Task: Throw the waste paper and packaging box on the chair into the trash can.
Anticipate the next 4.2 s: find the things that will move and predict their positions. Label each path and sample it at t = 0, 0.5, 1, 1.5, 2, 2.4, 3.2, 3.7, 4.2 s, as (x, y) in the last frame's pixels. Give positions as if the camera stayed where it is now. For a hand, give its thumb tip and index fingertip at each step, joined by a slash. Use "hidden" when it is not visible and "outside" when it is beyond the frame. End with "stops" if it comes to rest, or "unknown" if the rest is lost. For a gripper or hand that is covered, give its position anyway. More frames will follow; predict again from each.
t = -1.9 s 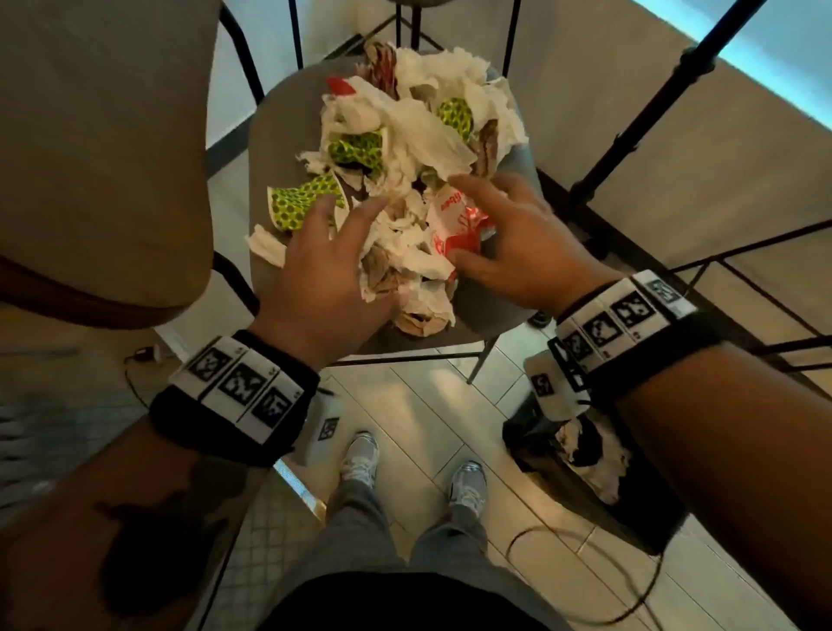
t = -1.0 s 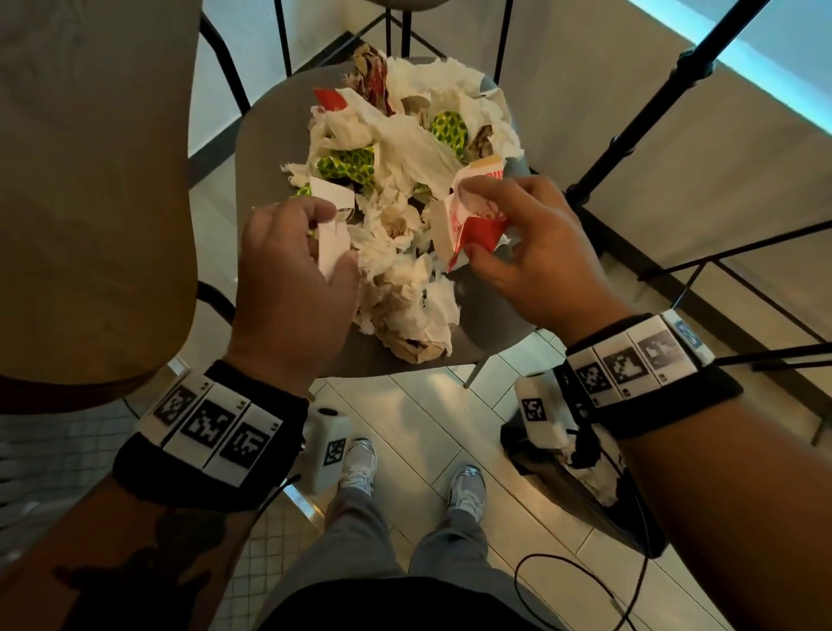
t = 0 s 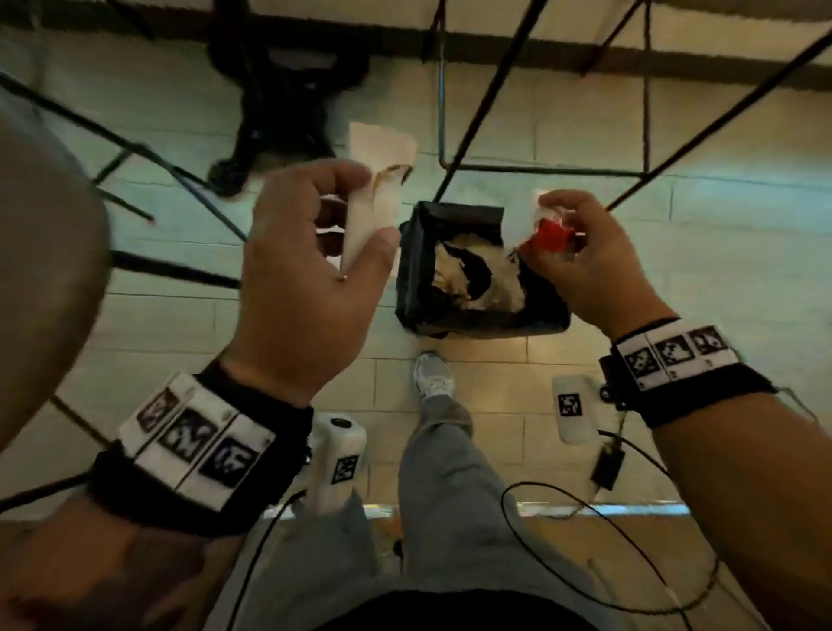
red and white carton: (541, 226) (532, 279) (519, 250) stops
white cardboard piece: (377, 189) (467, 273) (476, 257) hidden hidden hidden hidden hidden hidden
left hand: (389, 227)/(354, 180) (468, 285)/(470, 273) (480, 308)/(459, 256) (220, 374)/(217, 342) outside outside outside outside unknown
right hand: (520, 248)/(539, 205) (524, 284)/(543, 273) (512, 293)/(527, 275) (324, 277)/(316, 266) outside outside outside outside outside

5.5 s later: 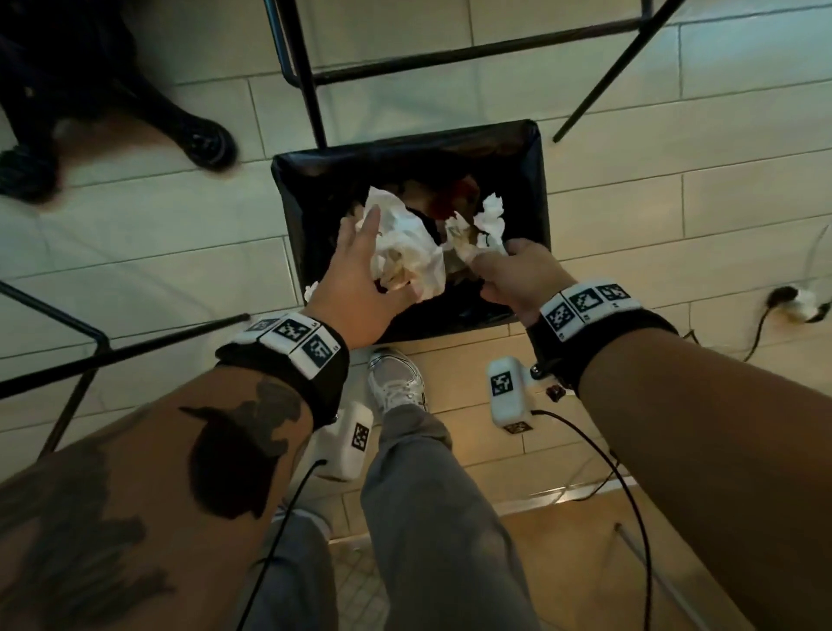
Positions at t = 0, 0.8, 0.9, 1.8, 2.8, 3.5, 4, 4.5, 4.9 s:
twisted white tissue: hidden hidden hidden hidden hidden hidden (466, 240) (435, 240) hidden
right hand: (470, 262)/(489, 255) (75, 443)/(73, 422) outside unknown

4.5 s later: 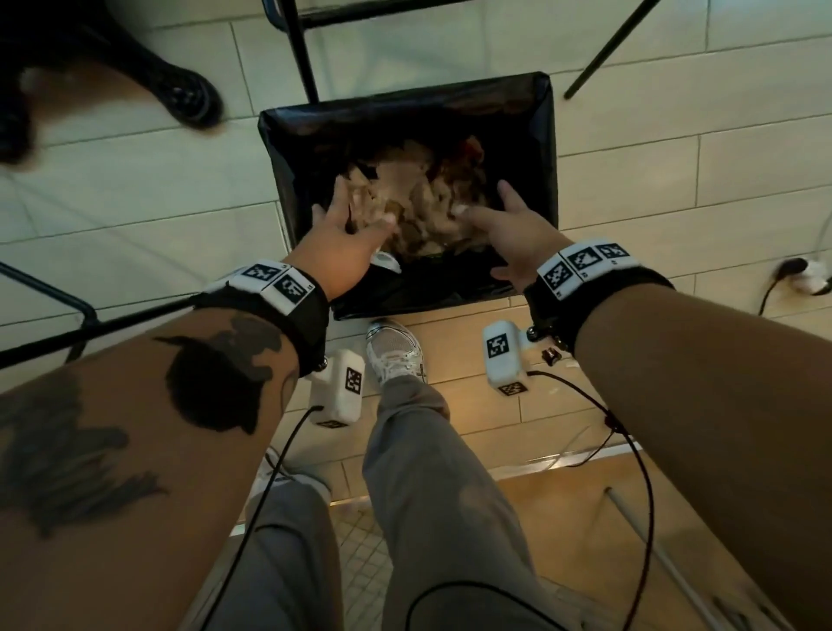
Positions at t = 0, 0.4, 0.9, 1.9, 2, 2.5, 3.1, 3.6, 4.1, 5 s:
flattened green dotted cup: hidden hidden hidden hidden hidden hidden hidden (324, 201) (382, 210) hidden
torn white tissue sheet: hidden hidden hidden hidden hidden hidden hidden (429, 197) (473, 223) hidden
left hand: (391, 214)/(341, 174) (332, 226)/(299, 191) unknown
right hand: (456, 211)/(497, 183) (430, 225)/(428, 227) unknown

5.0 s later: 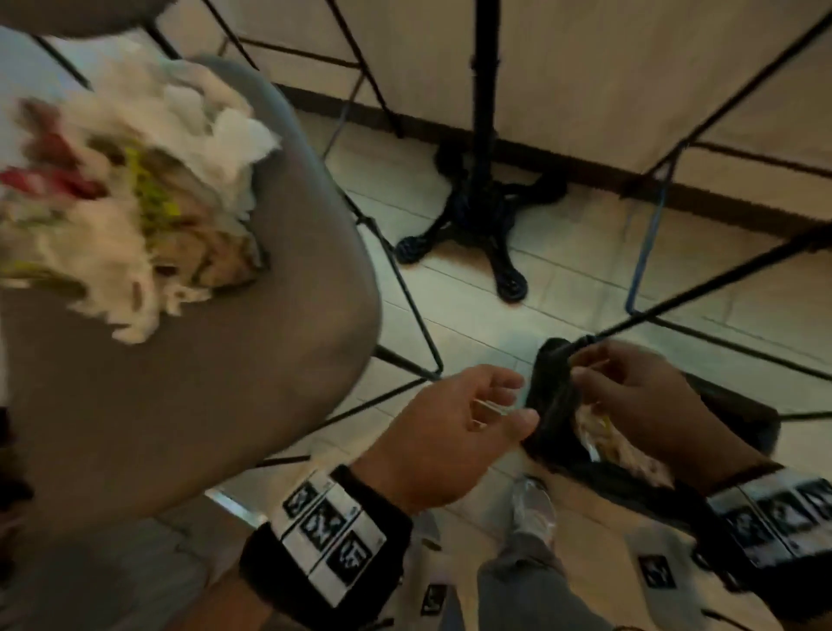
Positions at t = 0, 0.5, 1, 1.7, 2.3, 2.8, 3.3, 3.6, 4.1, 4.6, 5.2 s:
crushed green dotted cup: outside outside (0, 240) outside (384, 278) (649, 429) (687, 422) hidden hidden hidden hidden
crumpled brown paper: (208, 247) (208, 247) (185, 230) (177, 226) (571, 290) (704, 446) (701, 441) hidden hidden hidden hidden
long white tissue: hidden outside outside outside outside outside outside outside outside (53, 250) outside
ragged white tissue: hidden (209, 143) (209, 143) (209, 143) (209, 143) (209, 143) (209, 143) (209, 143) (209, 143) (162, 125) (188, 168)
left hand: (535, 412)/(527, 378) (6, 276)/outside (120, 290)/(47, 223) outside (415, 270)/(402, 258) (660, 425)/(651, 419) (652, 440)/(637, 393) (616, 413)/(616, 384) (48, 300)/(6, 228) (123, 287)/(102, 240) outside
right hand: (574, 370)/(570, 368) (113, 138)/(137, 105) (130, 277)/(148, 151) (145, 260)/(141, 201) (551, 310)/(565, 267) (691, 447)/(703, 450) (682, 457)/(676, 461) (620, 415)/(619, 411) (221, 171)/(234, 104) (156, 183)/(155, 140) (154, 133)/(162, 142)

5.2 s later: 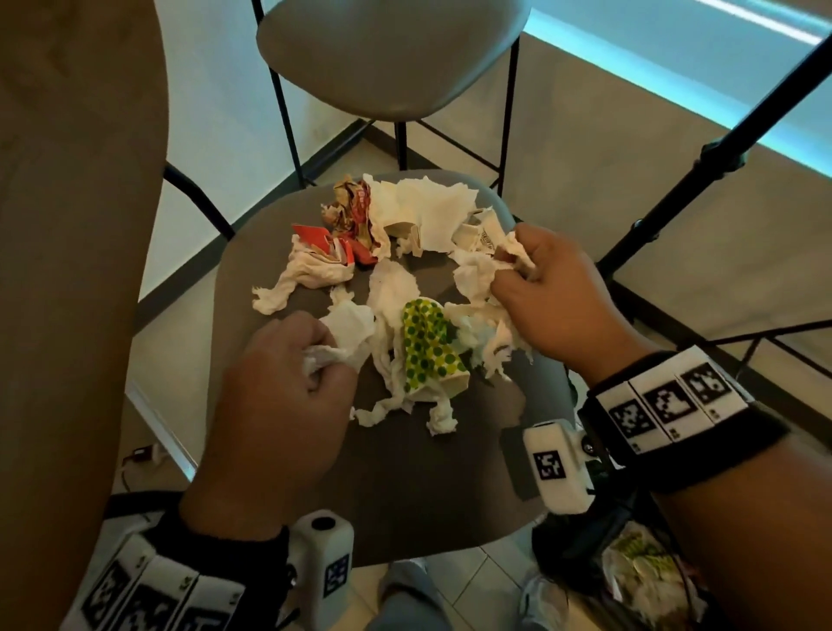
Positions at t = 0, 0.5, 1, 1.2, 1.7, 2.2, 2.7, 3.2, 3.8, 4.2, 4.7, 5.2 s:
long white tissue: (341, 336) (663, 487) outside (823, 622) (705, 609) hidden hidden hidden hidden hidden hidden hidden
ragged white tissue: (487, 293) (634, 336) outside outside (704, 619) hidden hidden hidden hidden hidden hidden hidden
green dotted paper cup: (432, 346) (432, 346) (432, 346) (432, 346) (432, 346) (432, 346) (432, 346) (433, 334) (523, 346) (785, 448) outside outside
crumpled white tissue: (390, 306) (390, 306) (390, 306) (390, 306) (390, 306) (390, 306) (390, 306) (391, 322) (413, 334) (585, 380) (768, 603) (700, 590)
right hand: (489, 268)/(496, 279) (655, 307)/(669, 323) outside outside (750, 623)/(737, 628) (734, 629)/(724, 628) (538, 437)/(546, 365) (416, 362)/(434, 303) (499, 354)/(519, 301) (715, 446)/(733, 384) outside (765, 626)/outside

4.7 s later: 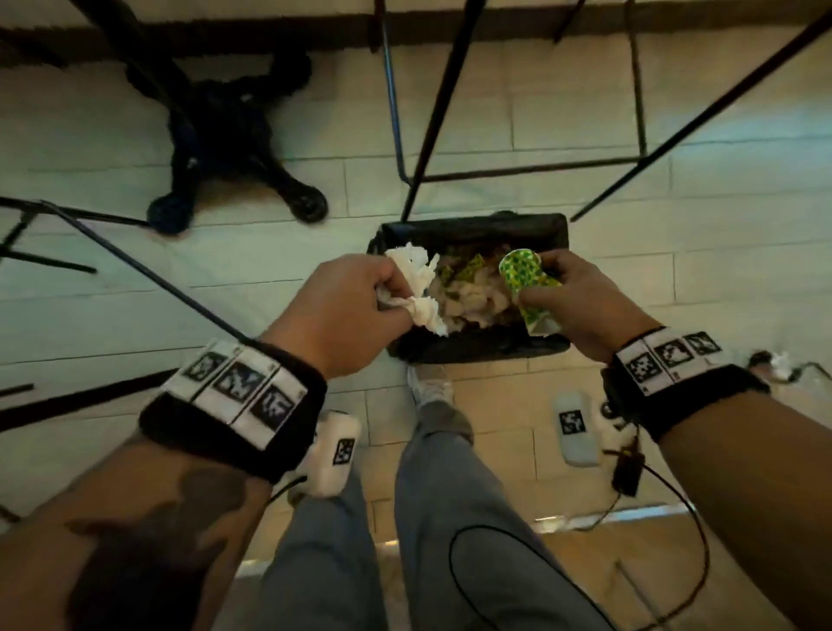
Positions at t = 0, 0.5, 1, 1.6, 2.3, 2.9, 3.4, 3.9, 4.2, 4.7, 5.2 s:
green dotted paper cup: (529, 284) (515, 292) (395, 277) hidden hidden hidden hidden hidden hidden hidden hidden
crumpled white tissue: (416, 286) (465, 285) hidden hidden hidden hidden hidden hidden hidden hidden hidden
small tissue scrap: outside outside outside outside outside hidden (351, 252) hidden hidden hidden hidden
crumpled printed wrapper: outside outside outside outside outside outside (507, 251) (510, 279) (503, 281) hidden hidden
left hand: (419, 310)/(413, 304) (479, 321)/(449, 266) (386, 359)/(380, 303) outside outside unknown
right hand: (516, 297)/(522, 270) (522, 264)/(531, 284) (467, 344)/(467, 346) unknown

